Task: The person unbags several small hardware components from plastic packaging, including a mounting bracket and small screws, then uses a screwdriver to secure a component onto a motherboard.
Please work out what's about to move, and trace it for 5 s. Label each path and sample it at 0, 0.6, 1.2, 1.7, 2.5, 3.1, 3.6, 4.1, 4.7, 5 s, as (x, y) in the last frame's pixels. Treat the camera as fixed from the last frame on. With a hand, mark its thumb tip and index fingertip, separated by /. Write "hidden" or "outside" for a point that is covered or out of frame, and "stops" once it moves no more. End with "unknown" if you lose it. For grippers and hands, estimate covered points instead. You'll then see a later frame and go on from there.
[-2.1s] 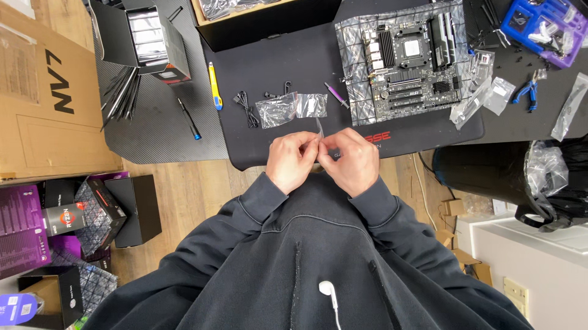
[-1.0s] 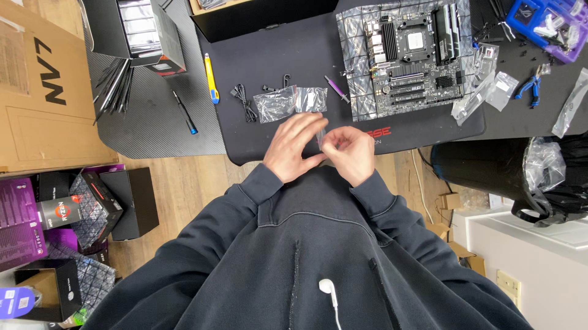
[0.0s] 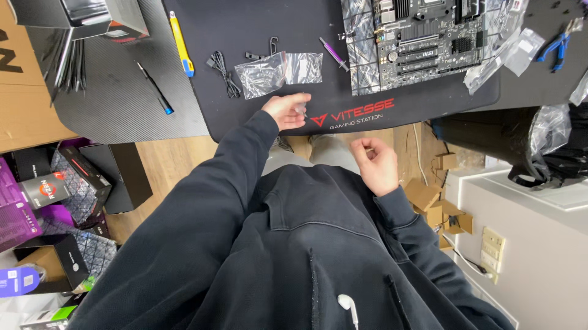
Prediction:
small clear plastic screw bag: (300, 108) (300, 106) (299, 104) (247, 63) (234, 12) stops
clear zip bag with white label: (303, 68) (303, 68) (303, 68) (303, 68) (301, 64) (282, 22) stops
larger crinkled clear plastic bag: (260, 76) (260, 76) (260, 76) (260, 76) (242, 61) (241, 68) stops
left hand: (311, 98)/(301, 107) (310, 90)/(305, 107) (308, 87)/(303, 105) (263, 61)/(248, 50) (253, 74)/(245, 60) (272, 103)/(274, 100) (288, 88)/(291, 84) (293, 82)/(295, 79) (172, 84)/(173, 81) (223, 103)/(224, 105)
right hand: (355, 144)/(353, 146) (303, 117)/(305, 112) (302, 118)/(306, 120) (328, 131)/(329, 131) (309, 76)/(308, 62) (304, 71)/(299, 42) (298, 101)/(304, 90) (304, 95)/(312, 88) (308, 97)/(313, 92) (357, 106)/(356, 106)

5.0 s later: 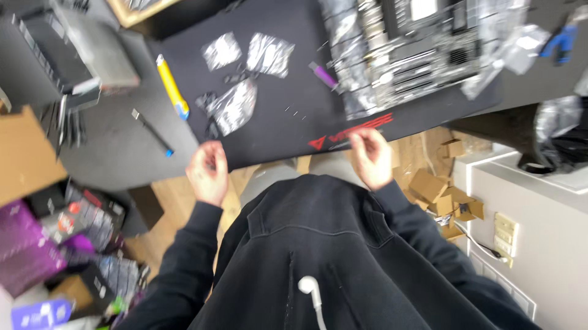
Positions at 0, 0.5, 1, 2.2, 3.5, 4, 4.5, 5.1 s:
black and orange screwdriver: hidden hidden hidden outside (397, 266) (389, 274) (413, 265) (514, 68)
small black screw: hidden hidden hidden hidden (388, 204) (380, 236) (407, 233) outside
left hand: (218, 147)/(219, 148) (268, 135)/(271, 132) (292, 178)/(293, 176) (293, 117)/(295, 109) (378, 195)/(382, 195) (382, 233)/(384, 227) (431, 227)/(413, 229) (481, 99)/(475, 72)
right hand: (353, 134)/(351, 132) (520, 43)/(516, 47) outside outside (404, 272)/(369, 256) (396, 282)/(362, 269) (416, 275)/(387, 257) (545, 70)/(510, 85)

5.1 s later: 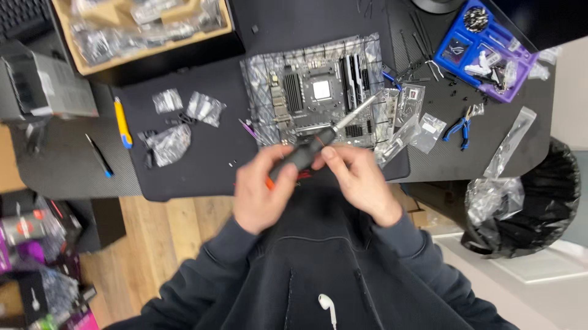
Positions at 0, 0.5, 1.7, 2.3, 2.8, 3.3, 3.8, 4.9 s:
black and orange screwdriver: (314, 147) (329, 66) (321, 84) (326, 84) (323, 94) (321, 97) (319, 99) hidden
left hand: (290, 165)/(290, 146) (346, 54)/(323, 57) (324, 72)/(308, 81) (331, 77)/(310, 82) (330, 102)/(317, 79) (334, 98)/(316, 77) (333, 99)/(316, 84) (337, 100)/(313, 81)
right hand: (329, 151)/(319, 159) (321, 91)/(335, 91) (322, 102)/(323, 89) (330, 113)/(335, 100) (315, 109)/(313, 106) (317, 109)/(310, 105) (313, 104)/(316, 106) (320, 114)/(327, 110)

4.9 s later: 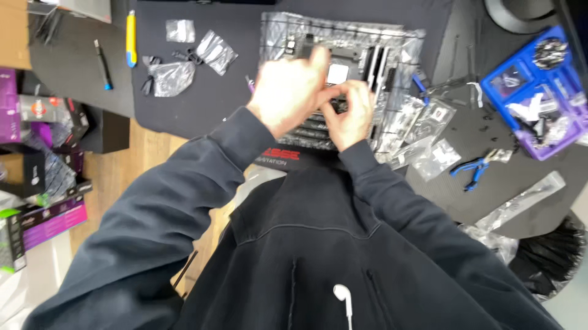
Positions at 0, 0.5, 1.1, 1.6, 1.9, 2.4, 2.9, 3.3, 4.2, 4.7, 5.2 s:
black and orange screwdriver: hidden hidden hidden (163, 122) (93, 167) (74, 155) (111, 156) (124, 163) (131, 162) (153, 161) (177, 171)
small black screw: hidden hidden hidden hidden hidden hidden (220, 135) (226, 146) (229, 148) (230, 151) (220, 175)
left hand: (342, 89)/(322, 57) (322, 95)/(326, 70) (314, 100)/(322, 93) (155, 142)/(144, 119) (68, 184)/(67, 173) (48, 173)/(49, 162) (79, 165)/(84, 148) (86, 173)/(90, 152) (88, 167)/(102, 151) (109, 160)/(131, 153) (144, 156)/(161, 178)
right hand: (324, 97)/(333, 96) (372, 127)/(356, 134) (384, 134)/(360, 138) (267, 148)/(267, 142) (234, 116)/(234, 114) (243, 112)/(241, 107) (224, 136)/(222, 117) (228, 150)/(234, 130) (229, 152)/(238, 129) (230, 155)/(239, 138) (218, 178)/(226, 165)

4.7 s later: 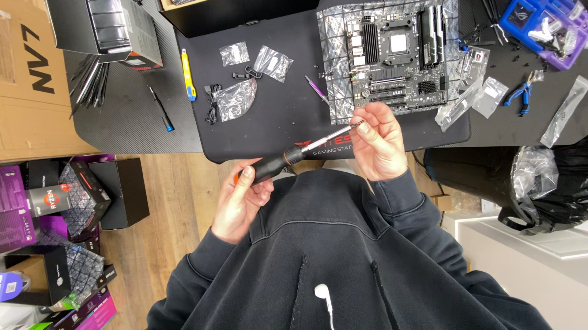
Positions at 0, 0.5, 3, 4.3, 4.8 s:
black and orange screwdriver: (288, 158) (310, 161) hidden hidden hidden
small black screw: (361, 122) (386, 131) hidden hidden hidden
left hand: (249, 168)/(261, 159) (278, 155)/(294, 175) outside outside outside
right hand: (361, 126)/(369, 105) (383, 134)/(391, 117) outside (418, 19)/(419, 14) (445, 3)/(441, 1)

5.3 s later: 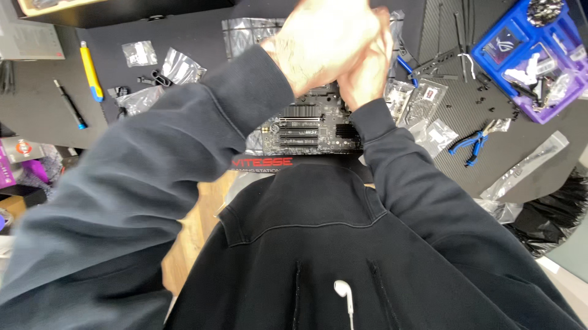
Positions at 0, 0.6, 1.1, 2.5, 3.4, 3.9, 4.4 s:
black and orange screwdriver: hidden hidden hidden (99, 211) (99, 229) (145, 236) (289, 115)
small black screw: hidden hidden hidden hidden (161, 225) (135, 308) hidden
left hand: (355, 27)/(357, 22) (353, 35)/(342, 40) (353, 53)/(349, 51) (76, 229)/(77, 215) (61, 240)/(72, 221) (103, 217)/(143, 214) (290, 122)/(297, 102)
right hand: (342, 48)/(346, 47) (352, 54)/(360, 40) (396, 144)/(389, 145) (214, 134)/(218, 134) (160, 226)/(164, 225) (132, 309)/(144, 299) (395, 213)/(372, 200)

